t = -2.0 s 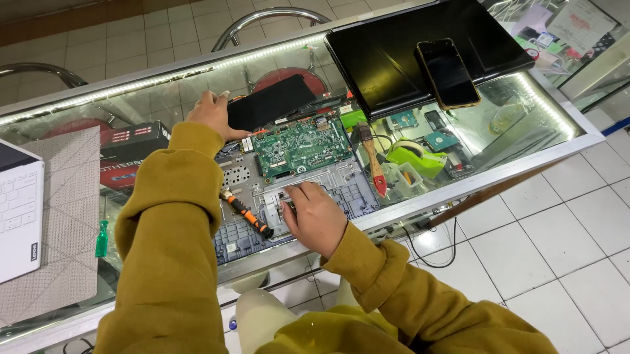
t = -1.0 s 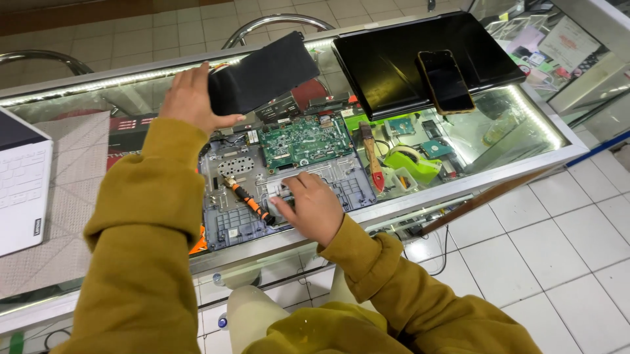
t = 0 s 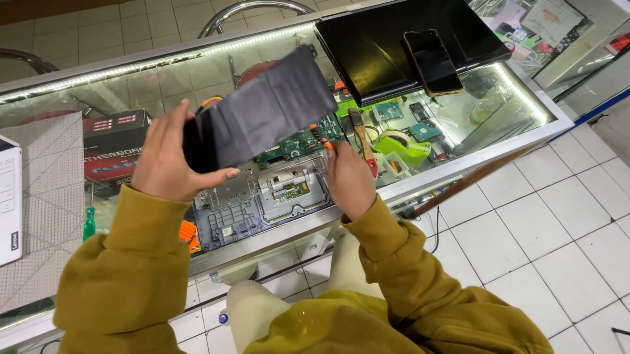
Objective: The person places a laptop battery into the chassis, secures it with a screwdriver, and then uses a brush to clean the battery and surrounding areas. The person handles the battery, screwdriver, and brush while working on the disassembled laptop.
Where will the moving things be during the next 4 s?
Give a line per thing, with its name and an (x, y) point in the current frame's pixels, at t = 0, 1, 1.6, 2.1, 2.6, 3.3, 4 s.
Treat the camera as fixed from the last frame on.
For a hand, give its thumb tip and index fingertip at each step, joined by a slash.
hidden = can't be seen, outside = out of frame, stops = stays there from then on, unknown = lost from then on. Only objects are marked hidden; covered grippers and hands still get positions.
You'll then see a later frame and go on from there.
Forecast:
flat black laptop battery: (254, 114) (286, 183) (287, 188) (290, 184) (277, 192) stops
orange and black screwdriver: (323, 140) (350, 136) (357, 135) stops
left hand: (233, 175)/(183, 103) (265, 221)/(242, 160) (266, 226)/(244, 165) (272, 220)/(250, 164) (230, 248)/(200, 209) (224, 231)/(200, 205) (232, 237)/(201, 199)
right hand: (330, 152)/(331, 154) (361, 149)/(360, 138) (366, 158)/(360, 153) (366, 160)/(358, 155) (350, 169)/(349, 159) (347, 172)/(345, 158) (345, 167)/(340, 158)

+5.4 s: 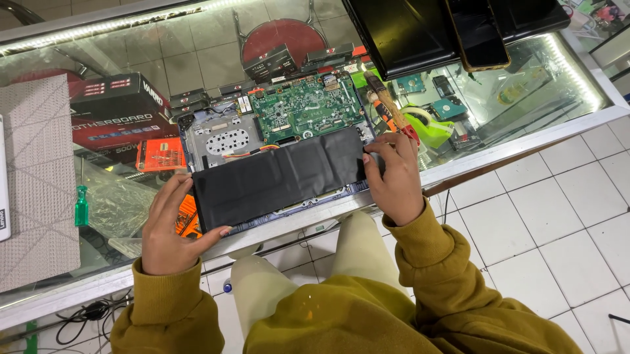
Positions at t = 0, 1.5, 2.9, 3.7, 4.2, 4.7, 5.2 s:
left hand: (227, 227)/(188, 182) (239, 224)/(206, 181) (234, 224)/(197, 180) (232, 216)/(201, 177) (237, 217)/(197, 175) (239, 220)/(194, 171) (233, 218)/(194, 175)
right hand: (367, 155)/(367, 151) (359, 140)/(364, 128) (381, 140)/(368, 129) (380, 142)/(365, 130) (382, 140)/(366, 128) (388, 136)/(378, 123) (390, 127)/(398, 120)

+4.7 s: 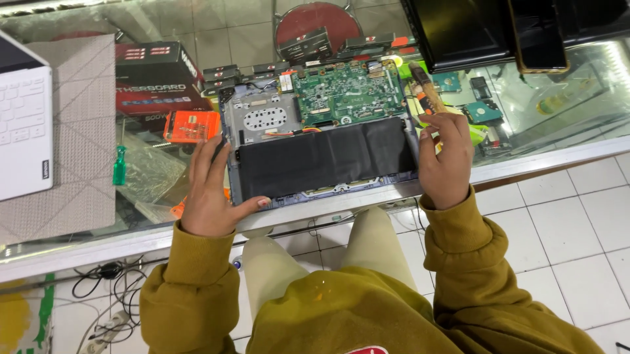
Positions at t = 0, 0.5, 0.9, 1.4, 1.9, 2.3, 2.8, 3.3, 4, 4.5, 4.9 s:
orange and black screwdriver: (424, 103) (423, 109) (385, 119) (401, 118) (435, 108) (410, 117) (372, 125) (373, 135) (377, 138) stops
wooden brush with red tip: (431, 94) (427, 96) (368, 111) (382, 108) (357, 70) (368, 81) (356, 82) stops
left hand: (269, 201)/(229, 148) (262, 198)/(229, 152) (290, 151)/(291, 132) (356, 105)/(354, 75) (323, 77)/(318, 72) (347, 91)/(345, 79) (323, 113)/(321, 105) (318, 115)/(327, 111) (313, 116)/(319, 119) (316, 122)/(325, 125) (313, 121)/(322, 119)
right hand: (429, 133)/(420, 119) (428, 125)/(437, 118) (407, 125)/(395, 123) (423, 122)/(409, 118) (453, 119)/(443, 112) (429, 130)/(421, 118) (376, 134)/(375, 120) (375, 144)/(386, 135) (389, 141)/(396, 132) (394, 141)/(400, 135) (389, 145)/(396, 139)

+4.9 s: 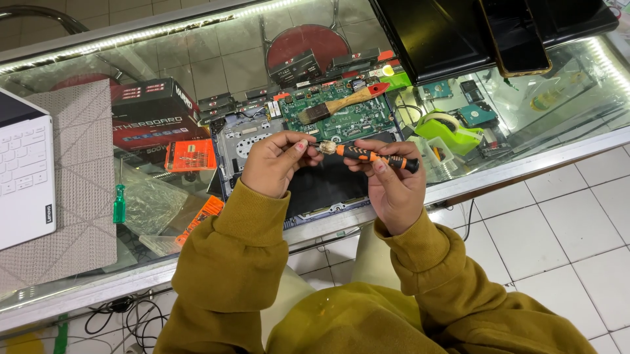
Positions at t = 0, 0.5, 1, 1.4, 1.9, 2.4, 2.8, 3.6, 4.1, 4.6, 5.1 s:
orange and black screwdriver: (368, 155) (373, 156) (369, 158) (373, 160) (372, 161) (436, 135) (433, 114) (425, 105) stops
left hand: (304, 143)/(313, 140) (301, 142)/(312, 142) (302, 144)/(315, 143) (307, 148)/(319, 145) (309, 147)/(311, 147) (317, 149)/(318, 138) (344, 184)/(343, 166) (345, 182)/(344, 167) stops
right hand: (380, 161)/(387, 154) (386, 162)/(392, 155) (380, 165)/(387, 157) (374, 167)/(382, 157) (375, 165)/(379, 158) (436, 132)/(439, 129) (429, 110)/(428, 111) (419, 104)/(421, 103) (404, 106)/(423, 97) (415, 99)/(432, 70) (425, 97)/(435, 75)

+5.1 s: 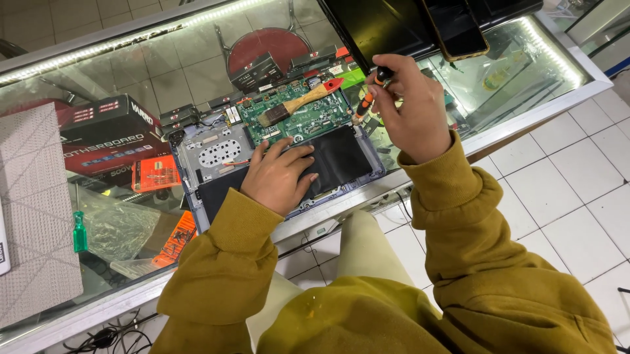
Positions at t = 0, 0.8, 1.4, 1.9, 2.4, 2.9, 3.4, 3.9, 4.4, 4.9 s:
orange and black screwdriver: (370, 96) (364, 97) (363, 93) (362, 90) (364, 95) (357, 94) (362, 92) (355, 91) (359, 103) (360, 100)
left hand: (314, 174)/(312, 160) (356, 117)/(352, 102) (353, 116)/(352, 101) (351, 117)/(354, 98) (356, 118)/(354, 105) (352, 119)/(350, 100) (352, 123)/(352, 102) (349, 123)/(349, 103) (349, 123)/(351, 100) (350, 121)/(351, 97)
right hand: (373, 85)/(378, 64) (353, 80)/(358, 63) (353, 79)/(359, 63) (373, 72)/(357, 53) (348, 81)/(361, 71) (361, 85)/(350, 65) (356, 84)/(354, 61) (346, 96)/(364, 80) (355, 82)/(352, 58) (367, 92)/(345, 54)

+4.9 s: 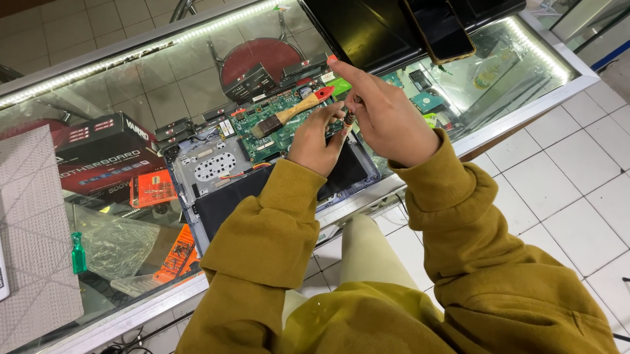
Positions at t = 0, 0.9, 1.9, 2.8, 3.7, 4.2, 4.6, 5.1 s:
orange and black screwdriver: (351, 108) (354, 102) (338, 122) (318, 145) (312, 153) (312, 152) (316, 154) (315, 159)
left hand: (344, 128)/(343, 105) (344, 127)/(341, 104) (284, 152)/(288, 142) (275, 166)/(274, 155) (260, 159)/(262, 150) (263, 158)/(265, 164) (277, 162)/(275, 163) (274, 161)/(271, 163)
right hand: (358, 100)/(334, 64) (350, 108)/(340, 70) (352, 113)/(359, 98) (322, 138)/(321, 135) (319, 153)/(328, 146) (316, 148)/(320, 147) (319, 148)/(323, 148) (316, 154)/(322, 153)

